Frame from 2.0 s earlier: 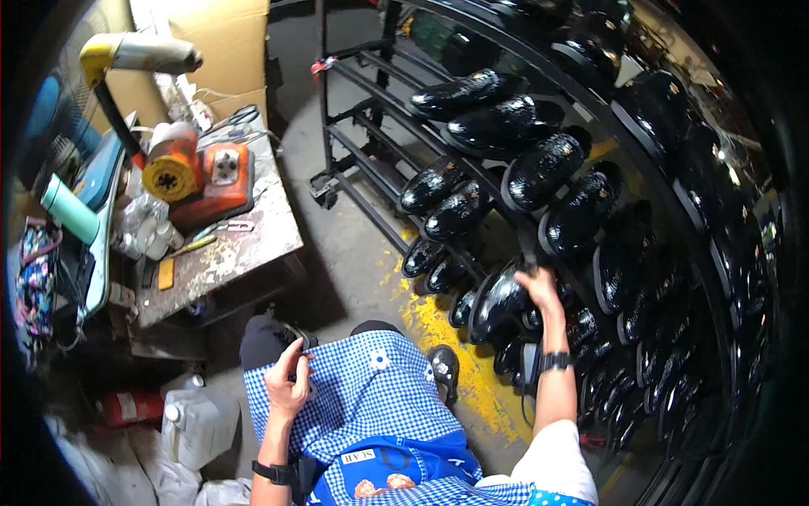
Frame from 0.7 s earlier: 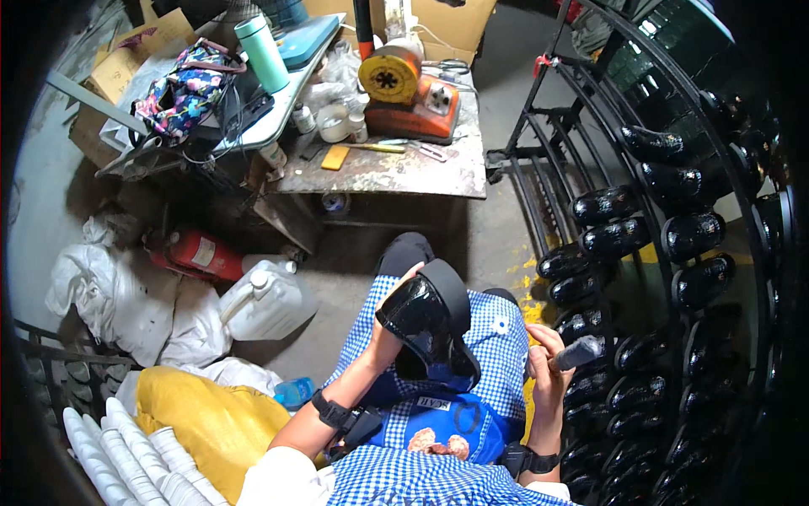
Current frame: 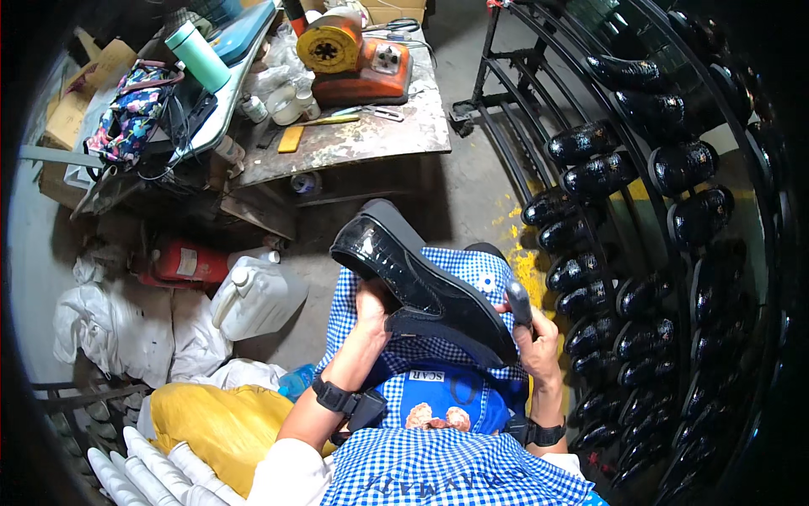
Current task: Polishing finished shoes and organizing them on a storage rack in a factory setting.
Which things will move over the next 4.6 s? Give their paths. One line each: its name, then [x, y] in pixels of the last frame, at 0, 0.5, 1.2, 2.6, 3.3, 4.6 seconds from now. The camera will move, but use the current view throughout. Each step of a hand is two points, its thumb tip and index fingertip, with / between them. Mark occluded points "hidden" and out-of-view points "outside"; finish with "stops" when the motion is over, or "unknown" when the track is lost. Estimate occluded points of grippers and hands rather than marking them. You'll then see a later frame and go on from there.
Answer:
gray-tipped polishing brush: [521, 310] [491, 324] [487, 323] [536, 294] [626, 289] [618, 334]
glossy black loafer: [423, 285] [421, 291] [416, 290] [433, 290] [612, 265] [611, 217]
glossy black loafer: [646, 293] [646, 293] [646, 293] [646, 293] [646, 293] [570, 310]
left hand: [386, 267]/[399, 259] [399, 275]/[398, 261] [396, 275]/[397, 262] [396, 269]/[402, 257] [405, 245]/[410, 215] [404, 258]/[416, 239]
right hand: [506, 328]/[507, 305] [511, 343]/[509, 321] [510, 339]/[508, 318] [499, 318]/[513, 292] [608, 275]/[608, 278] [570, 343]/[592, 323]

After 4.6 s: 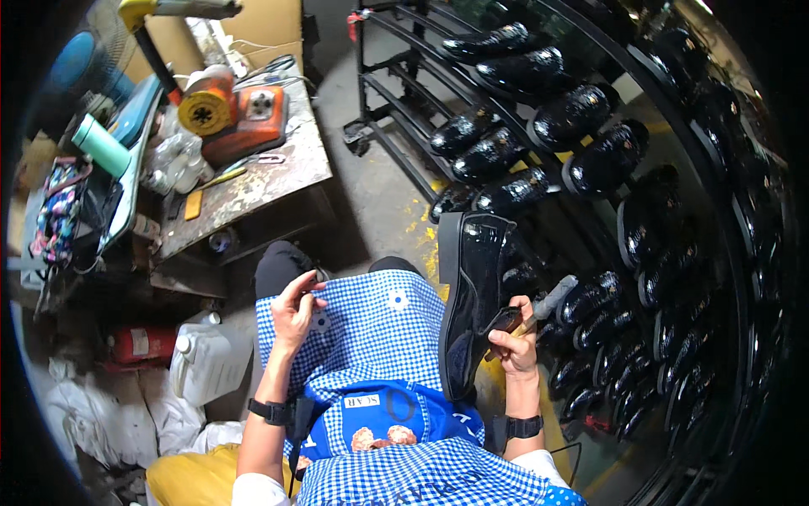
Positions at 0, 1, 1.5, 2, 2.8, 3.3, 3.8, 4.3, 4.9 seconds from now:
gray-tipped polishing brush: [544, 309] [453, 319] [520, 321] [573, 267] [589, 326] [531, 352] [456, 353] [460, 362] [494, 363]
glossy black loafer: [477, 301] [327, 313] [445, 307] [555, 243] [552, 236] stops
glossy black loafer: [588, 297] [588, 297] [588, 297] [588, 297] [590, 295] [506, 294] [368, 341] [354, 351] [408, 348]
left hand: [307, 293]/[312, 273] [306, 321]/[304, 305] [383, 298]/[391, 282] [401, 321]/[411, 315] [400, 321]/[410, 315] [390, 313]/[402, 309] [302, 301]/[320, 277] [318, 364]/[310, 291] [382, 345]/[369, 284]
right hand: [492, 332]/[512, 305] [423, 341]/[428, 311] [478, 344]/[484, 314] [563, 257]/[558, 264] [581, 309]/[573, 314] [521, 366]/[494, 364] [455, 378]/[466, 315] [454, 366]/[465, 330] [474, 380]/[483, 346]

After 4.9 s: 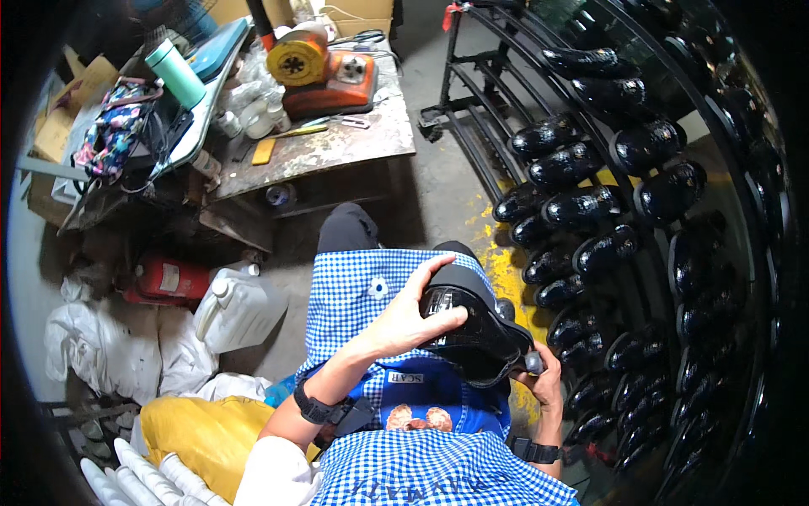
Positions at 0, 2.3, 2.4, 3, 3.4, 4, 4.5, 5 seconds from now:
gray-tipped polishing brush: [533, 363] [541, 357] [533, 357] [541, 353] [583, 414] [608, 415] [612, 422] [583, 437]
glossy black loafer: [474, 326] [619, 301] stops
glossy black loafer: [635, 350] [475, 324] [469, 322] [476, 334] [599, 360] [626, 335] stops
glossy black loafer: hidden hidden hidden hidden [635, 382] [635, 382] [628, 384] [616, 394]
left hand: [456, 318]/[450, 257] [414, 242]/[441, 246] [405, 236]/[436, 242] [441, 275]/[454, 258] [487, 317]/[492, 316] [467, 316]/[475, 315] stops
right hand: [512, 376]/[526, 344] [511, 389]/[517, 348] [503, 388]/[514, 340] [511, 380]/[520, 358] [569, 405]/[561, 406] [615, 394]/[602, 398] [619, 399]/[606, 401] [588, 427]/[577, 419]

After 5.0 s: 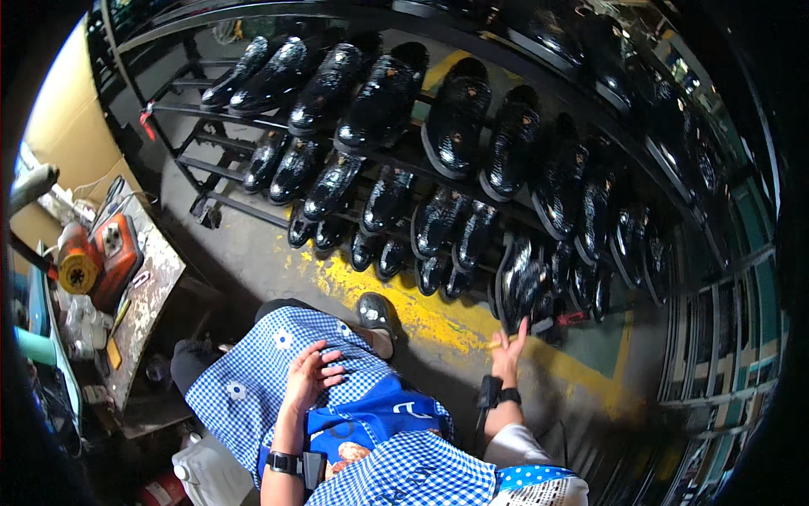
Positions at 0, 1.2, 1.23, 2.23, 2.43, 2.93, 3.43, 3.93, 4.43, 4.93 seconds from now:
gray-tipped polishing brush: [531, 330] [376, 305] [370, 303] [131, 178] [131, 166] [125, 163] [241, 243] [320, 326] [335, 340] [304, 391]
glossy black loafer: [516, 281] [259, 352] [251, 345] [90, 195] [92, 183] [88, 181] [167, 298] [207, 396] [246, 410] [243, 421]
left hand: [315, 352]/[323, 343] [198, 347]/[210, 330] [196, 347]/[202, 330] [199, 388]/[192, 374] [202, 392]/[195, 376] [201, 386]/[192, 370] [167, 391]/[175, 368] [196, 421]/[183, 372] [223, 432]/[205, 383] [230, 442]/[207, 395]
right hand: [526, 321]/[511, 323] [369, 348]/[342, 330] [360, 343]/[337, 326] [118, 184]/[122, 192] [119, 183]/[114, 179] [113, 175]/[111, 177] [238, 283]/[229, 268] [335, 362]/[296, 315] [355, 361]/[342, 328] [337, 381]/[306, 382]

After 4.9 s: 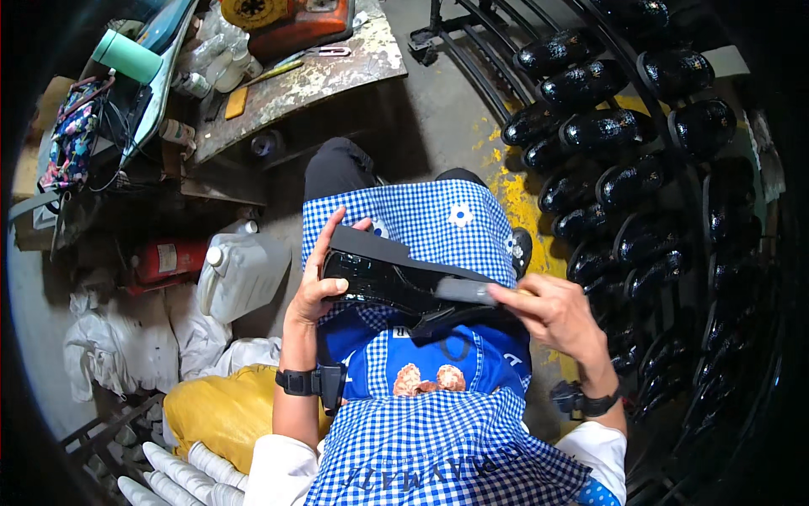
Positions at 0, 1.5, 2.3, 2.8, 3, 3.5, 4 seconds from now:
gray-tipped polishing brush: [478, 293] [493, 235] [484, 308] [466, 261] [474, 286] [467, 271] [461, 275]
glossy black loafer: [415, 286] [408, 258] [424, 250] [430, 250] stops
left hand: [346, 285]/[348, 210] [433, 261]/[418, 293] [422, 236]/[436, 262] [423, 231]/[440, 256] [423, 234]/[441, 249] [421, 231]/[438, 253] [421, 228]/[439, 252]
right hand: [516, 310]/[495, 290] [507, 264]/[509, 243] [506, 324]/[498, 303] [496, 294]/[486, 269] [499, 306]/[487, 282] [494, 298]/[481, 273] [489, 305]/[477, 277]

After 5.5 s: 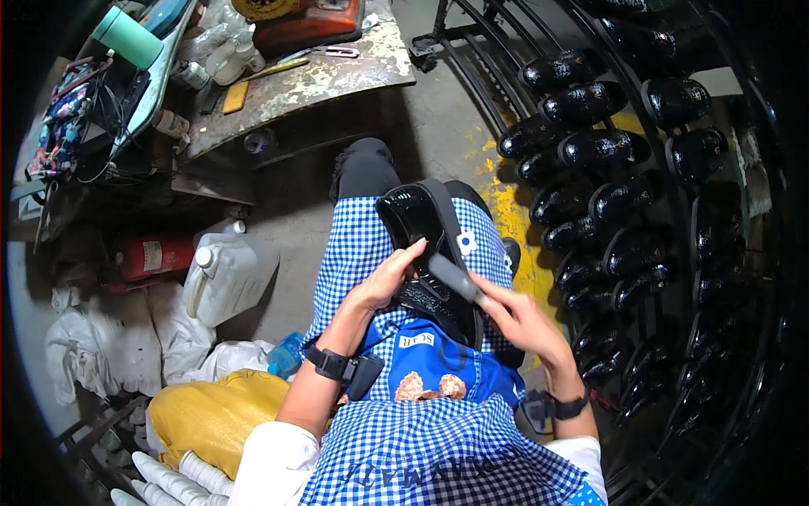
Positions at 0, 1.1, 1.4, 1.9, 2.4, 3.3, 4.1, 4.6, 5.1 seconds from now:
gray-tipped polishing brush: [463, 285] [486, 314] [502, 241] [482, 321] [590, 403] [622, 384] [565, 377] [574, 317] [579, 303]
glossy black loafer: [431, 261] [433, 261] [435, 260] [485, 256] [620, 366] [639, 331] stops
glossy black loafer: hidden hidden hidden hidden [644, 368] [635, 362] [602, 336] [570, 238] [537, 244]
left hand: [414, 241]/[427, 268] [419, 237]/[431, 272] [416, 238]/[433, 262] [447, 216]/[452, 229] [544, 287]/[541, 281] [496, 248]/[496, 249] [521, 284]/[526, 283] [496, 222]/[503, 221] [480, 154]/[495, 163]
right hand: [487, 306]/[477, 280] [503, 319]/[493, 296] [500, 253]/[506, 224] [479, 343]/[517, 290] [584, 384]/[590, 383] [632, 365]/[615, 368] [561, 371]/[554, 365] [558, 312]/[550, 322] [546, 316]/[558, 292]

